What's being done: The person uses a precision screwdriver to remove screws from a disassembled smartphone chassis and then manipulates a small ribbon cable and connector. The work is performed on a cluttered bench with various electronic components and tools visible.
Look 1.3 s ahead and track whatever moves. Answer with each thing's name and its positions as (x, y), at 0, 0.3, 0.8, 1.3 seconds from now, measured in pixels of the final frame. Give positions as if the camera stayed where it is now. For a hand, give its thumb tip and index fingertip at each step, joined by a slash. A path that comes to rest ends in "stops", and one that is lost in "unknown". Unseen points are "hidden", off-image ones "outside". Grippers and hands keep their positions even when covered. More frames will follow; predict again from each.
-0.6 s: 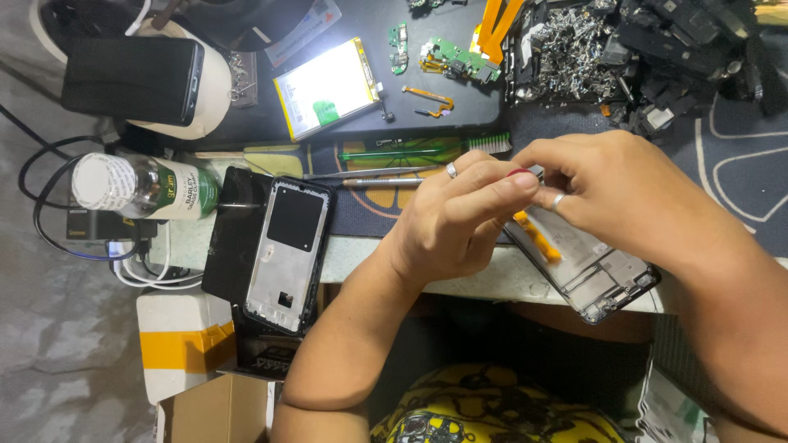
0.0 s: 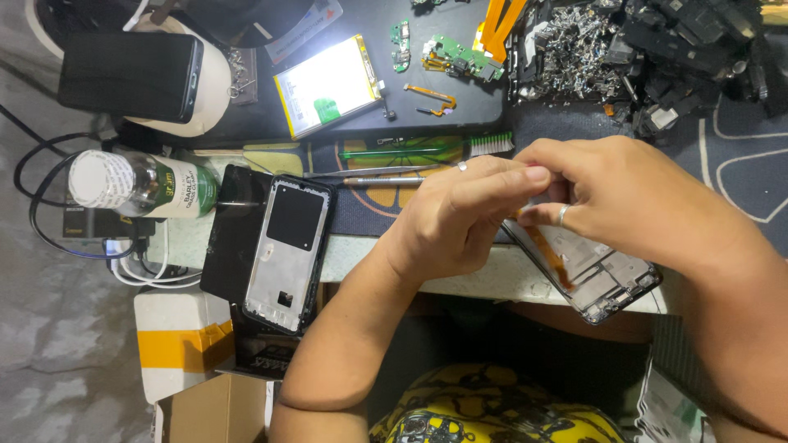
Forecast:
right hand: (526, 219)/(517, 171) (521, 219)/(517, 169) (528, 216)/(534, 175) (524, 216)/(516, 165)

